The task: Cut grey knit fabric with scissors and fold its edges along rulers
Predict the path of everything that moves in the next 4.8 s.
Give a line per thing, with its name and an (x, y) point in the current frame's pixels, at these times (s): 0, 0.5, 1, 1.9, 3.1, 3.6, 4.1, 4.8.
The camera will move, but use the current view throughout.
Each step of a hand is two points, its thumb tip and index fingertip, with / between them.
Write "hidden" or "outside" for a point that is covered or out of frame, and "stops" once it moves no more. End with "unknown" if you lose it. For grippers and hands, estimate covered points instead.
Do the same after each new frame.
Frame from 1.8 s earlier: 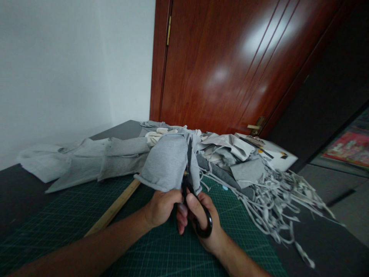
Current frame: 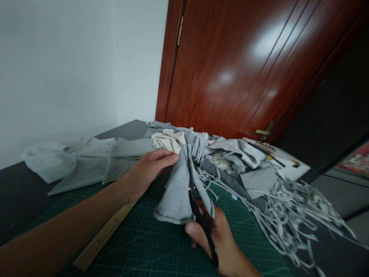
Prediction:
black-handled scissors: (193, 199) (192, 198) (188, 200) (186, 203) (185, 204) (190, 201) (187, 203) (187, 204)
grey knit fabric panel: (178, 189) (173, 186) (168, 189) (161, 189) (161, 188) (164, 189) (162, 189) (161, 192)
left hand: (184, 157)/(180, 162) (176, 156)/(171, 154) (182, 165)/(183, 159) (169, 149)/(169, 149) (169, 158)/(172, 152) (172, 167)/(174, 149) (170, 168)/(174, 146) (170, 171)/(177, 148)
right hand: (185, 228)/(190, 228) (183, 228)/(194, 232) (180, 233)/(189, 233) (175, 251)/(194, 237) (179, 260)/(191, 236) (190, 238)/(185, 226) (190, 247)/(188, 226) (191, 251)/(188, 224)

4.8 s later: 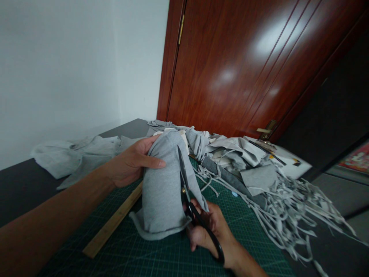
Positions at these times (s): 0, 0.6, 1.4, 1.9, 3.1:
right hand: (192, 240)/(189, 217) (192, 237)/(189, 216) (185, 240)/(185, 221) (181, 239)/(185, 221) (183, 245)/(183, 224)

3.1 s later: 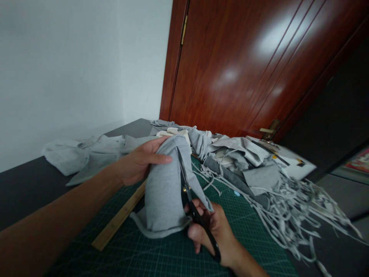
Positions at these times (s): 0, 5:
grey knit fabric panel: (164, 189) (163, 204)
left hand: (177, 162)/(183, 142) (171, 147)/(166, 153)
right hand: (187, 239)/(186, 220) (179, 247)/(184, 224)

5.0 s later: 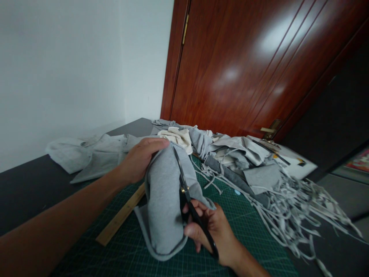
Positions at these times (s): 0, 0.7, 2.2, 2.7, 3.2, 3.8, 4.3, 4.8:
black-handled scissors: (187, 197) (187, 196) (189, 194) (189, 193) (189, 192) (222, 171) (199, 164) (212, 170)
grey knit fabric panel: (164, 200) (164, 200) (165, 206) (164, 206) (164, 207) (169, 183) (168, 175) (170, 177)
grey fabric offcut strip: hidden hidden (196, 179) (201, 188) (206, 197) stops
left hand: (172, 145)/(168, 151) (175, 139)/(173, 148) (178, 158)/(176, 156) unknown
right hand: (180, 241)/(185, 221) (179, 239)/(182, 218) (188, 237)/(183, 216) (180, 235)/(182, 215) (178, 233)/(183, 216) (209, 186)/(214, 179) (195, 171)/(197, 164) (202, 195)/(201, 186)

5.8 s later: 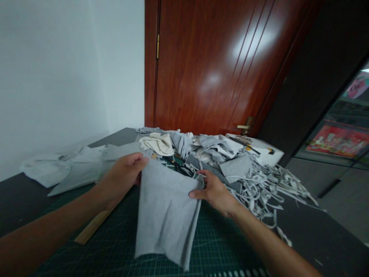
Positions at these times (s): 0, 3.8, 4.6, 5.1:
grey knit fabric panel: (167, 213) (190, 226) (181, 209) (168, 213)
left hand: (153, 160)/(147, 167) (200, 216)/(204, 189) (215, 243)/(216, 209) unknown
right hand: (189, 196)/(194, 173) outside/(203, 206) (185, 191)/(185, 184) (161, 236)/(163, 202)

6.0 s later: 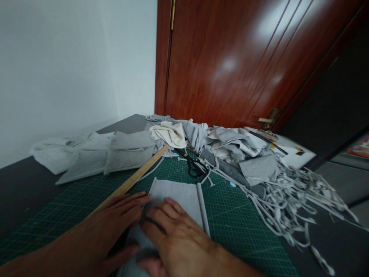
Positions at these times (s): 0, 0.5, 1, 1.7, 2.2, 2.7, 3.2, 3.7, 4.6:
long wooden ruler: (126, 186) (133, 178) (151, 201) (160, 198) (151, 168) (174, 146) stops
left hand: (134, 244)/(150, 213) (127, 201)/(134, 197) (161, 189)/(157, 185) (163, 187)/(158, 182) (149, 172)/(157, 163) (196, 159)/(197, 154) (198, 155)/(199, 149) (197, 144)/(198, 140) unknown
right hand: (135, 269)/(137, 228) outside/(125, 223) outside/(126, 225) outside/(136, 217) (136, 275)/(143, 222) (135, 269)/(142, 220) (140, 259)/(145, 221) (140, 256)/(144, 221) (140, 259)/(137, 214)

